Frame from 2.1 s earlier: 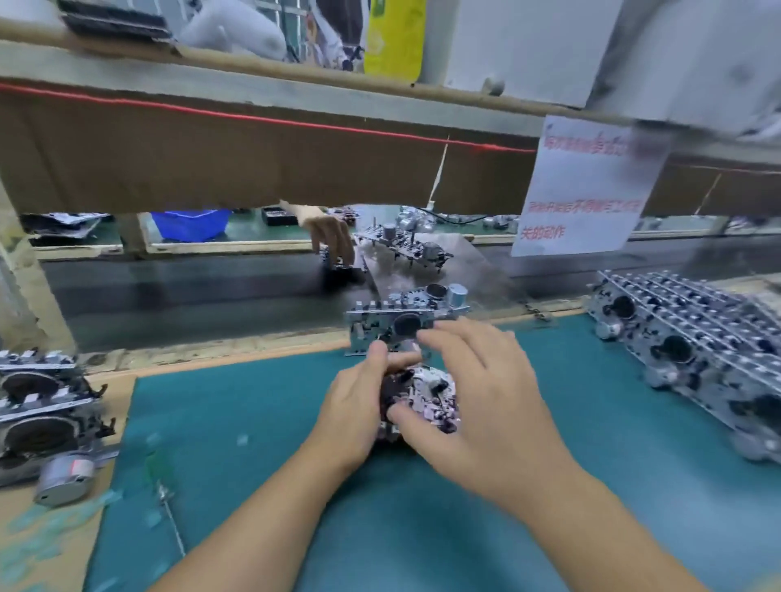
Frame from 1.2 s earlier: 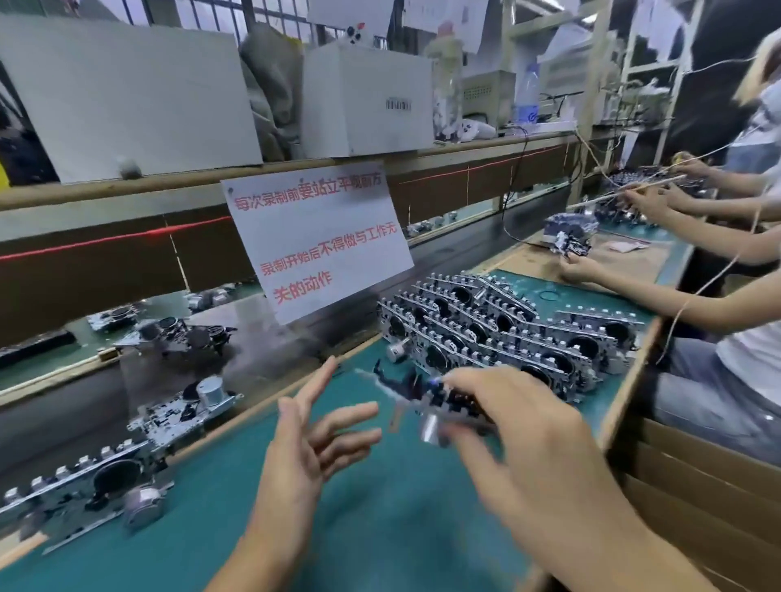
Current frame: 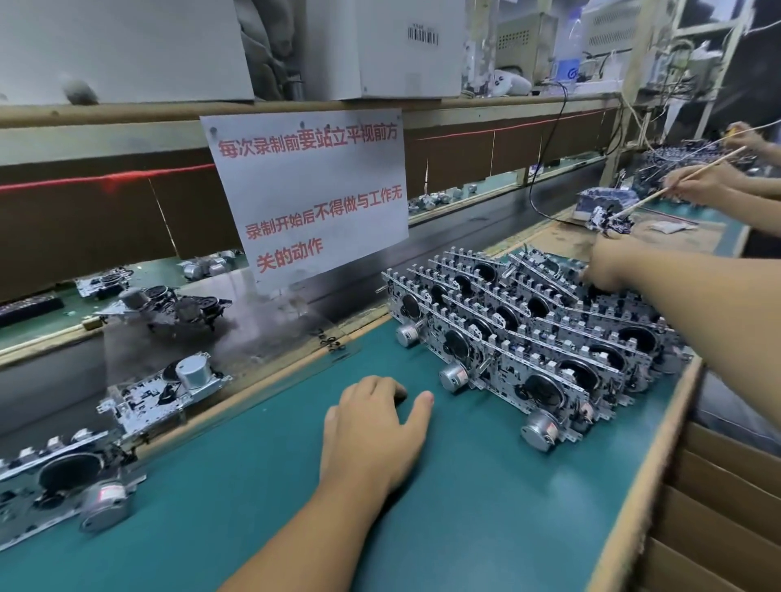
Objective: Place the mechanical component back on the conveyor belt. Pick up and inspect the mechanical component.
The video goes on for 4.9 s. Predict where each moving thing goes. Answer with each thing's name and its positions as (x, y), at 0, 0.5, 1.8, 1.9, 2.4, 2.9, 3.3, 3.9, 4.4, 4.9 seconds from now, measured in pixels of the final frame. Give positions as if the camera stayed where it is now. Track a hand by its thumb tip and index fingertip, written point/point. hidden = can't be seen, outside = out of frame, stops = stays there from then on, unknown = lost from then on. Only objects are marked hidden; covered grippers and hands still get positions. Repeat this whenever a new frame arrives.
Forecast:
metal cassette mechanism with motor: (165, 395) (165, 395) (211, 559) (208, 543) (150, 563) (137, 566) (130, 557) (128, 534) stops
left hand: (425, 391)/(404, 394) (426, 392)/(407, 397) (67, 584)/(48, 527) (100, 565)/(79, 530) (97, 502)/(103, 513) (96, 501)/(104, 509) (95, 504)/(90, 492) (75, 511)/(107, 550) (69, 512)/(112, 529) (74, 508)/(113, 544)
right hand: (589, 258)/(599, 259) (568, 254)/(582, 261) (203, 478)/(230, 517) (191, 460)/(223, 493) outside/(116, 469) outside/(109, 502) outside/(101, 455) outside/(149, 438) outside/(145, 446) outside/(138, 450)

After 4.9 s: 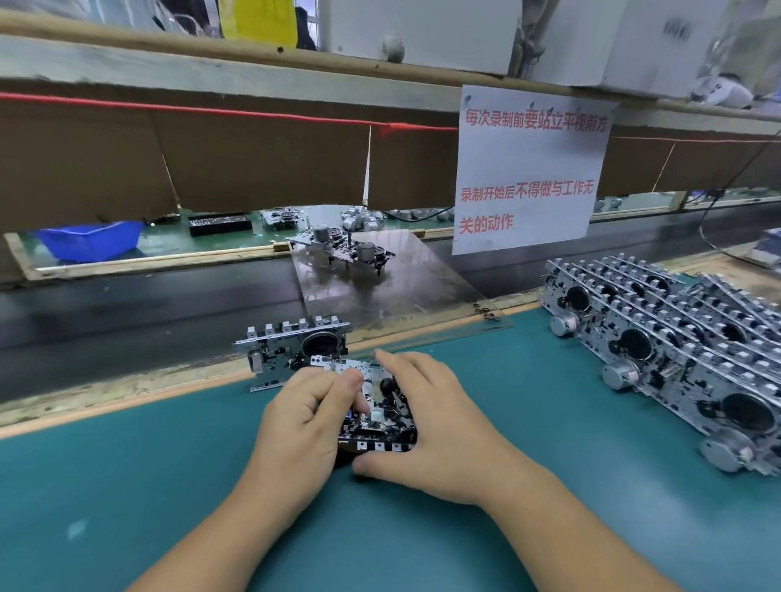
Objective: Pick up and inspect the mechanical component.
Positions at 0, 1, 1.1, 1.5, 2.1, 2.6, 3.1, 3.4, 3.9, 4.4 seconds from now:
metal cassette mechanism with motor: (370, 405) (373, 405) (370, 404) (375, 409) (371, 410) (370, 409) (368, 422) (368, 424) (366, 424) (361, 426)
left hand: (350, 368)/(365, 405) (337, 364)/(367, 359) (332, 369)/(364, 358) (332, 369)/(366, 358) (319, 361)/(358, 360) (322, 365)/(358, 360) (327, 363)/(349, 395) (334, 362)/(355, 399) (331, 362)/(331, 400) (332, 361)/(346, 369)
right hand: (350, 468)/(373, 345) (363, 465)/(373, 344) (361, 463)/(374, 338) (373, 467)/(386, 320) (393, 474)/(377, 375) (388, 456)/(380, 377) (391, 474)/(399, 423) (388, 473)/(382, 394) (389, 472)/(388, 402) (365, 443)/(390, 443)

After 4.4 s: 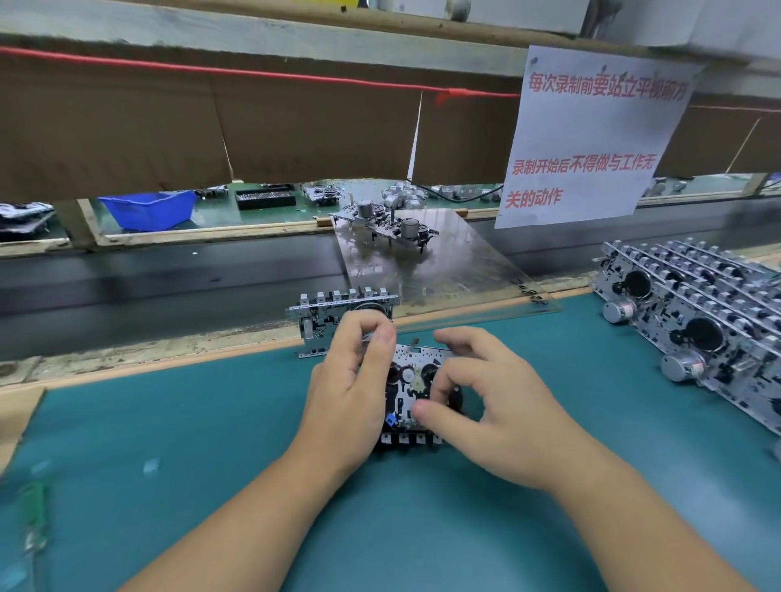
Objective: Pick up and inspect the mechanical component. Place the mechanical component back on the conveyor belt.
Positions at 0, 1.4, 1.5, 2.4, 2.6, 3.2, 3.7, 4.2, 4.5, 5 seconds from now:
metal cassette mechanism with motor: (412, 394) (414, 407) (415, 408) (768, 406) (756, 405) hidden hidden hidden hidden (699, 395)
metal cassette mechanism with motor: (410, 233) (410, 233) (410, 233) (410, 233) (410, 233) hidden hidden hidden (392, 214) (486, 287)
metal cassette mechanism with motor: (366, 220) (366, 220) (366, 220) (366, 220) (366, 220) (366, 220) (366, 220) (366, 220) (366, 220) (450, 297)
right hand: (416, 411)/(439, 414) (266, 437)/(289, 368) (399, 473)/(409, 372) (779, 425)/outside (771, 415)/outside (357, 233)/(363, 185) (353, 225)/(358, 206) (361, 215)/(368, 208) (360, 215)/(370, 212) (444, 266)/(456, 280)

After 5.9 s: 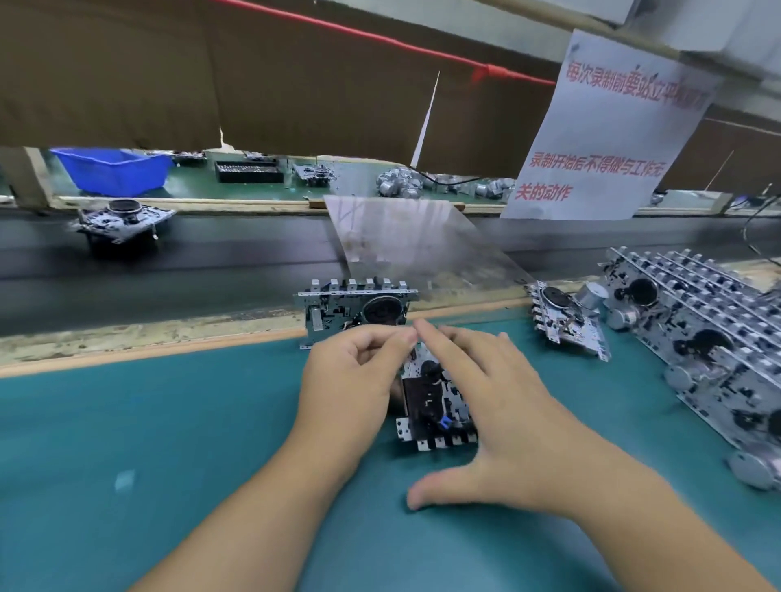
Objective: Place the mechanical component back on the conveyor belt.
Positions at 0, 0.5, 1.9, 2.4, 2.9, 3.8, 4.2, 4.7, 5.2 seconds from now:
metal cassette mechanism with motor: (437, 400) (443, 406) (467, 385) (461, 376) (462, 387) (460, 386) (459, 388) (466, 395) (474, 399)
left hand: (409, 330)/(420, 332) (419, 333)/(423, 350) (435, 331)/(448, 327) (415, 327)/(424, 295) (420, 331)/(429, 310) (405, 322)/(418, 304) (410, 323)/(451, 332) (416, 332)/(450, 358) (432, 344)/(456, 366)
right hand: (409, 509)/(414, 322) (397, 490)/(413, 337) (415, 456)/(450, 297) (420, 447)/(443, 306) (436, 460)/(437, 311) (465, 477)/(460, 312) (474, 462)/(474, 385) (480, 450)/(470, 368) (478, 446)/(487, 410)

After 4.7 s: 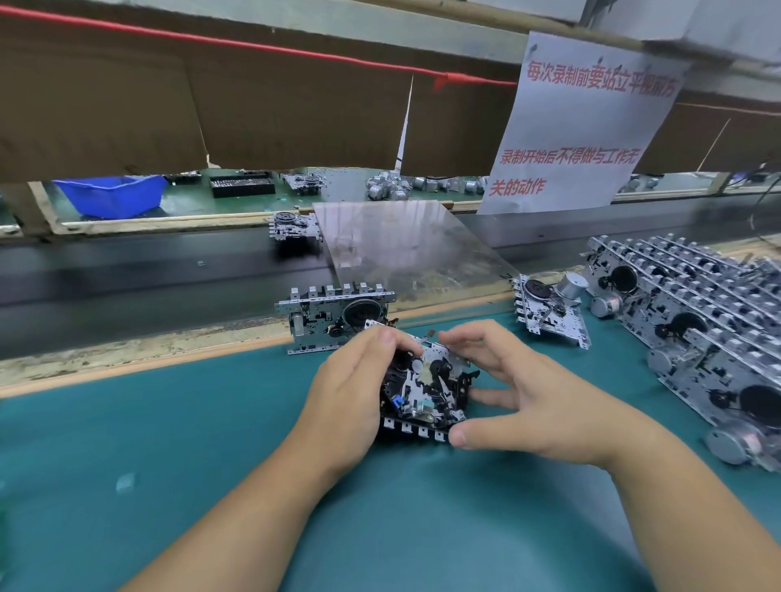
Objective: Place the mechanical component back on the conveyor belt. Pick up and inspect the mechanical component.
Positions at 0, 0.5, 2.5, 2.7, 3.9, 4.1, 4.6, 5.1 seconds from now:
metal cassette mechanism with motor: (423, 388) (430, 391) (466, 393) (608, 435) (626, 315) (628, 313) (634, 306) (634, 306)
metal cassette mechanism with motor: (550, 310) (550, 310) (550, 310) (550, 310) (550, 310) (550, 310) (532, 299) (533, 298)
left hand: (387, 333)/(422, 355) (402, 343)/(428, 362) (408, 346)/(432, 348) (465, 378)/(500, 363) (461, 392)/(481, 392) (460, 392)/(480, 393) (474, 395)/(487, 396) (439, 365)/(448, 364)
right hand: (450, 440)/(443, 363) (447, 436)/(458, 402) (459, 440)/(457, 397) (534, 437)/(537, 384) (633, 289)/(635, 288) (536, 295)/(551, 262) (509, 317)/(517, 300) (536, 265)/(536, 265)

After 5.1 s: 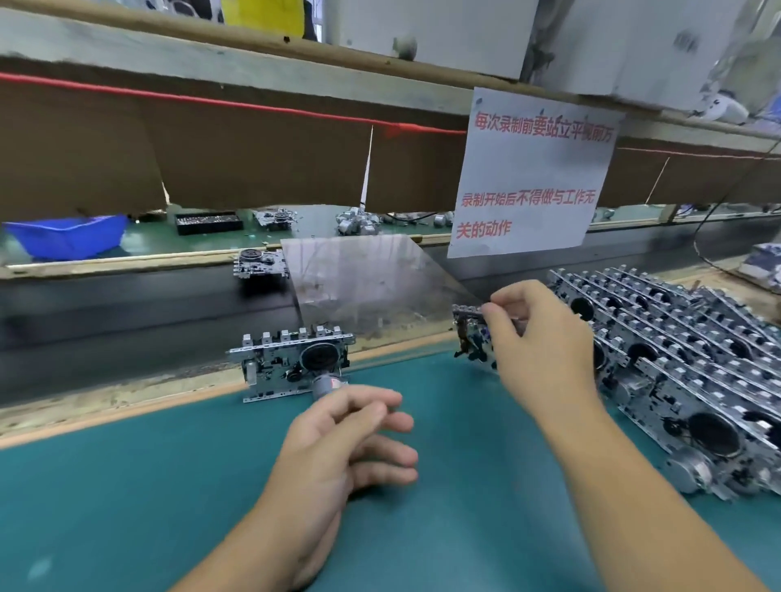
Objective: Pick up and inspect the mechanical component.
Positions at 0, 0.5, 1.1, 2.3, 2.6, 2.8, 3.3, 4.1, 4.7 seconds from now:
metal cassette mechanism with motor: (488, 337) (420, 418) (410, 445) (341, 441) (339, 443) (350, 436) (367, 410) (369, 407) (358, 416)
left hand: (392, 414)/(402, 411) (378, 394)/(382, 386) (394, 412)/(396, 429) (351, 379)/(343, 388) (353, 383)/(349, 384) (342, 376)/(338, 375) (340, 376)/(369, 407) (337, 371)/(360, 404) (302, 356)/(315, 334)
right hand: (491, 304)/(491, 304) (432, 348)/(423, 320) (392, 394)/(411, 310) (303, 520)/(329, 341) (297, 519)/(333, 339) (343, 515)/(349, 332) (363, 477)/(363, 360) (357, 474)/(361, 357) (344, 487)/(358, 365)

